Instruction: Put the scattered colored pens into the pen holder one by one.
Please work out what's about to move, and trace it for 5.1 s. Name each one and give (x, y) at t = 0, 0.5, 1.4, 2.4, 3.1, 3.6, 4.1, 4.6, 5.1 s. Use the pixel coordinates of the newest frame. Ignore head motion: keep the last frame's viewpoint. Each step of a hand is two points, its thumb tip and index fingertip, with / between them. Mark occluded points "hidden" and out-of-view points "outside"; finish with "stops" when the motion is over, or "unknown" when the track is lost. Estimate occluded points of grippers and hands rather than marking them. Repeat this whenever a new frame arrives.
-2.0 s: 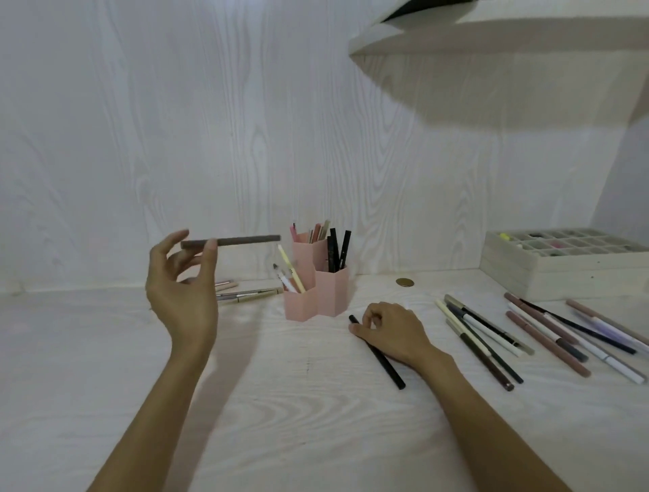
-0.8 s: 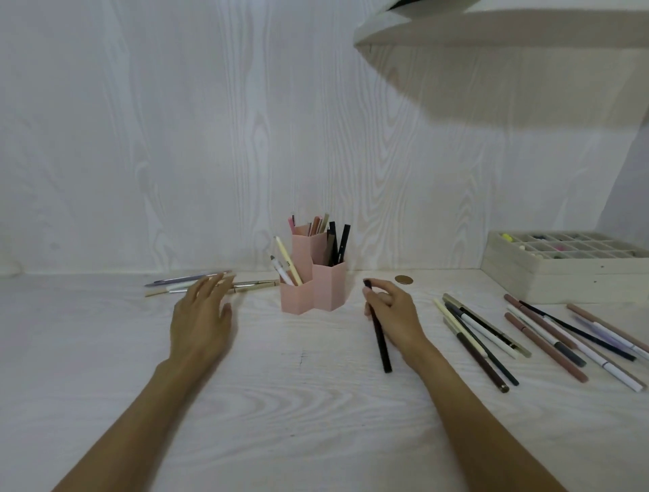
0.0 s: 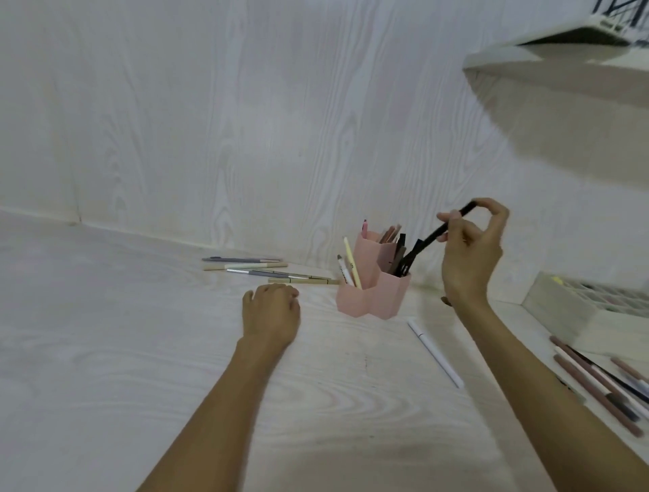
white pen: (435, 353) (435, 353) (435, 353) (391, 354) (399, 348) (425, 326) (396, 260) stops
slim gold pen: (304, 277) (304, 277) (304, 275) (361, 197) hidden hidden hidden hidden hidden
slim silver pen: (259, 273) (259, 273) (259, 273) (259, 273) (259, 273) (259, 273) (280, 289) (278, 295) (319, 239)
left hand: (292, 295)/(296, 289) (290, 295)/(294, 287) (299, 284)/(298, 273) (380, 207)/(371, 205) (316, 263)/(317, 254) (288, 287)/(287, 273) (283, 288)/(284, 282) (287, 287)/(289, 288) (291, 297)/(285, 293)
right hand: (460, 210)/(473, 205) (403, 258)/(407, 225) (380, 326)/(379, 317) (386, 325)/(383, 316) (397, 313)/(395, 310) (440, 296)/(443, 289) (406, 223)/(422, 213) (423, 240)/(410, 232) (382, 320)/(387, 321)

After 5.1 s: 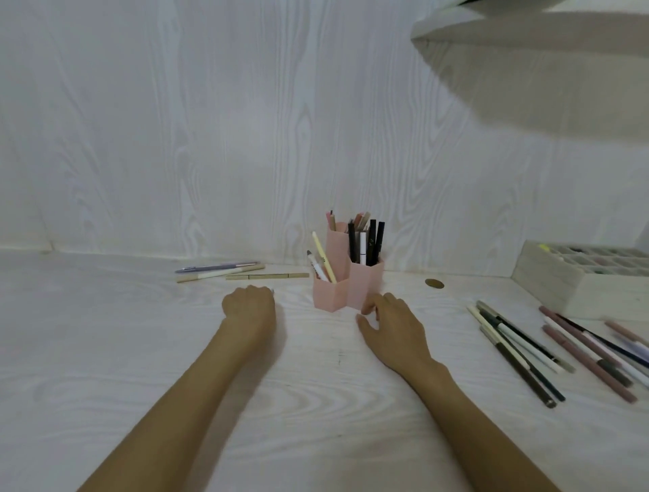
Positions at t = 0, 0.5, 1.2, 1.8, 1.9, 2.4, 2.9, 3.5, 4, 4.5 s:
slim silver pen: (289, 236) (326, 161) hidden hidden hidden hidden hidden hidden hidden hidden
slim gold pen: (268, 276) (268, 276) (268, 276) (268, 276) (268, 276) (272, 278) (253, 269) (327, 189) hidden hidden
brown and cream pen: (517, 366) (517, 366) (517, 366) (476, 345) (469, 342) (438, 326) (413, 328) (419, 329) (414, 332) (411, 331)
beige pen: (220, 273) (220, 273) (220, 273) (220, 273) (220, 273) (220, 273) (220, 273) (220, 273) (220, 273) (237, 271)
pale yellow pen: (497, 336) (497, 336) (497, 336) (458, 323) (451, 321) (419, 311) (395, 310) (398, 317) stops
gray-blue pen with metallic tip: (217, 268) (217, 268) (217, 268) (217, 268) (217, 268) (217, 268) hidden hidden hidden (232, 267)
left hand: (264, 300)/(259, 296) (337, 150)/(327, 145) (339, 220)/(331, 209) (239, 298)/(228, 274) (242, 297)/(233, 275) (266, 287)/(262, 270) (254, 268)/(243, 274) (344, 184)/(333, 185) (271, 227)/(270, 212) (224, 276)/(209, 268)
right hand: (359, 312)/(365, 312) (366, 308)/(376, 302) (368, 308)/(378, 302) (462, 327)/(452, 303) (481, 335)/(485, 310) (424, 317)/(418, 311) (401, 313)/(399, 322) (404, 315)/(401, 317) (401, 314)/(406, 318) (396, 316)/(403, 318)

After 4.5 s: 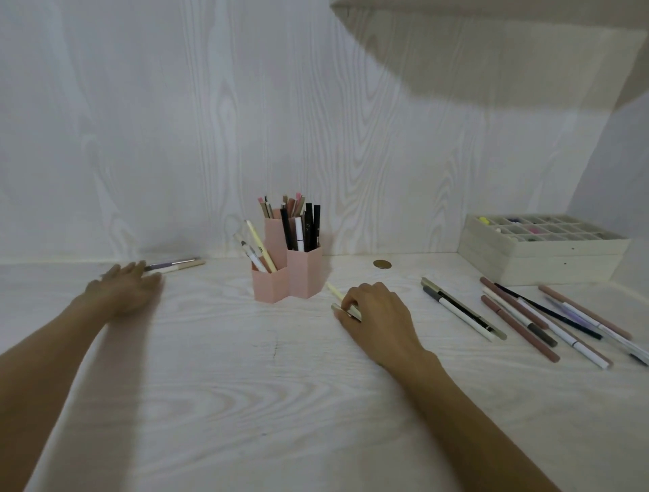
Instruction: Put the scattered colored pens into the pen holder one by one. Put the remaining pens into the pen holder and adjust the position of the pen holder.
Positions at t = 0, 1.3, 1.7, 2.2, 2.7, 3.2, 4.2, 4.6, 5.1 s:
brown and cream pen: (351, 314) (260, 240) (253, 250) (247, 247) stops
beige pen: (167, 270) (151, 310) (145, 311) (148, 321) (155, 331) (225, 149) hidden hidden hidden
pale yellow pen: (337, 293) (337, 293) (337, 293) (337, 293) (337, 293) (337, 293) (333, 297) (328, 298) (355, 238)
lilac pen: (172, 263) (202, 302) (202, 302) (209, 301) stops
gray-blue pen with metallic tip: (162, 266) (192, 306) (191, 307) (202, 306) stops
left hand: (156, 276)/(141, 269) (200, 308)/(192, 293) (178, 308)/(194, 285) (205, 306)/(214, 298) (215, 314)/(223, 308) (212, 122)/(198, 92) (274, 182)/(274, 163) (193, 297)/(200, 277) (201, 300)/(211, 291)
right hand: (334, 301)/(344, 303) (256, 206)/(256, 199) (258, 240)/(238, 221) (297, 240)/(287, 237) (329, 301)/(325, 281) (331, 300)/(325, 281) (333, 299)/(328, 285) (333, 295)/(333, 297) (372, 222)/(382, 214)

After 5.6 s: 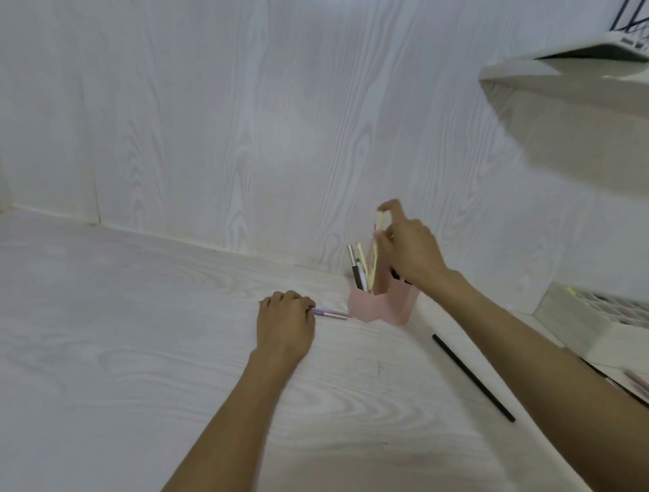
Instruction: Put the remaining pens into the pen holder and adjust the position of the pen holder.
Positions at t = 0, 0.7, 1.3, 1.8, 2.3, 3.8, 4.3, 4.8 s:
pale yellow pen: (376, 254) (362, 266) stops
thin dark green pen: (474, 377) (474, 377) (474, 377) (454, 340) (524, 346) (470, 350) (468, 332) (499, 212)
lilac pen: (319, 311) (319, 311) (319, 311) (353, 332) (358, 329) hidden hidden hidden
gray-blue pen with metallic tip: (323, 312) (323, 312) (323, 312) (323, 312) (323, 312) (323, 312) (323, 312) (338, 317)
left hand: (308, 303)/(314, 296) (308, 303)/(315, 297) (307, 303)/(314, 297) (346, 327)/(347, 324) (345, 326)/(353, 322) (409, 211)/(375, 222) (314, 296)/(312, 288) (314, 307)/(319, 307)
right hand: (379, 229)/(380, 207) (365, 239)/(366, 238) (372, 274)/(370, 272) (437, 335)/(440, 333) (495, 295)/(490, 277) (440, 317)/(438, 315) (461, 311)/(458, 309) (510, 199)/(527, 205)

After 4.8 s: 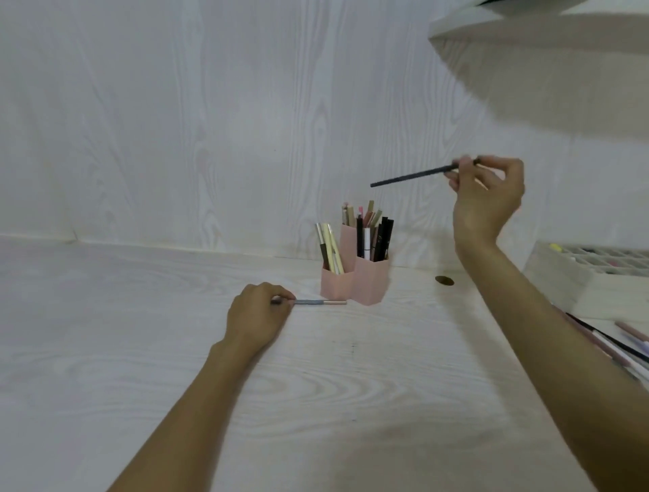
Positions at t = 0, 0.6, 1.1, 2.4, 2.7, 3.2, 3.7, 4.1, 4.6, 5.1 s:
pink pen holder: (355, 270) (355, 270) (355, 270) (355, 270) (361, 274) (373, 276) (366, 274) stops
gray-blue pen with metallic tip: (307, 302) (300, 300) (305, 306) (424, 208) hidden hidden hidden hidden hidden hidden
slim olive-gold pen: (537, 333) (537, 333) (537, 333) (537, 333) (537, 333) (537, 333) (537, 333) (481, 335) (441, 313) (414, 168)
white pen with gray cap: (530, 337) (530, 337) (530, 337) (530, 337) (530, 337) (530, 337) (530, 337) (463, 355) (410, 345) (376, 327)
black pen with gold cap: (528, 331) (528, 331) (528, 331) (528, 331) (528, 331) (528, 331) (528, 331) (461, 348) (422, 340) (383, 320)
left hand: (288, 296)/(294, 295) (290, 295)/(293, 286) (302, 303)/(304, 303) (375, 208)/(368, 211) (379, 247)/(368, 249) (397, 254)/(387, 248) (459, 332)/(469, 325) (466, 326)/(469, 317) (400, 341)/(407, 316) (376, 321)/(373, 314)
right hand: (464, 159)/(480, 164) (366, 179)/(366, 208) (409, 276)/(412, 263) (405, 310)/(415, 296) (404, 311)/(414, 297) (404, 312)/(415, 299) (551, 326)/(538, 321) (471, 332)/(464, 329) (481, 307)/(476, 304) (455, 134)/(463, 134)

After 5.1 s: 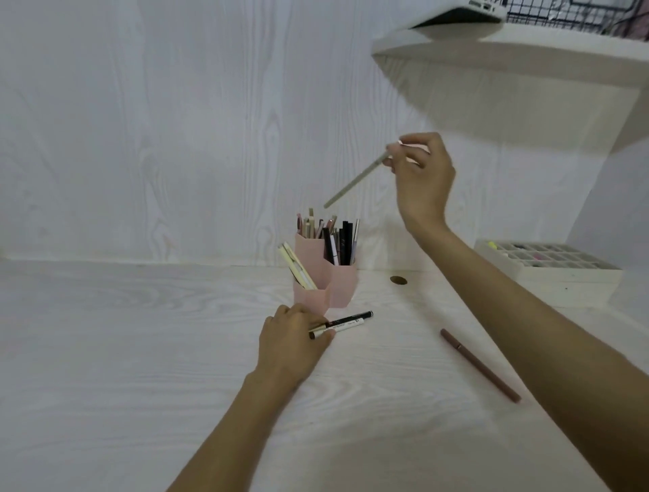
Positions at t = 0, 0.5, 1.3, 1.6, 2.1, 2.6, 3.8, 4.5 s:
slim olive-gold pen: (360, 177) (311, 219) hidden hidden hidden hidden hidden hidden
dusty pink pen: (480, 365) (480, 365) (399, 373) (387, 228) (364, 241) (348, 250) stops
white pen with gray cap: (335, 330) (336, 328) (320, 323) (322, 323) (322, 323) (326, 323) (315, 268) (306, 269)
black pen with gold cap: (341, 322) (341, 320) (327, 316) (328, 316) (328, 316) (330, 316) (356, 312) (378, 273)
left hand: (333, 324)/(331, 317) (330, 321)/(328, 316) (313, 318)/(315, 311) (314, 317)/(314, 313) (314, 320)/(314, 308) (333, 324)/(338, 310) (318, 250)/(313, 236) (283, 314)/(274, 312)
right hand: (395, 144)/(402, 145) (311, 200)/(314, 211) (380, 342)/(376, 330) (397, 208)/(402, 191) (342, 240)/(339, 231) (363, 312)/(353, 299) (393, 289)/(387, 291) (421, 262)/(423, 262)

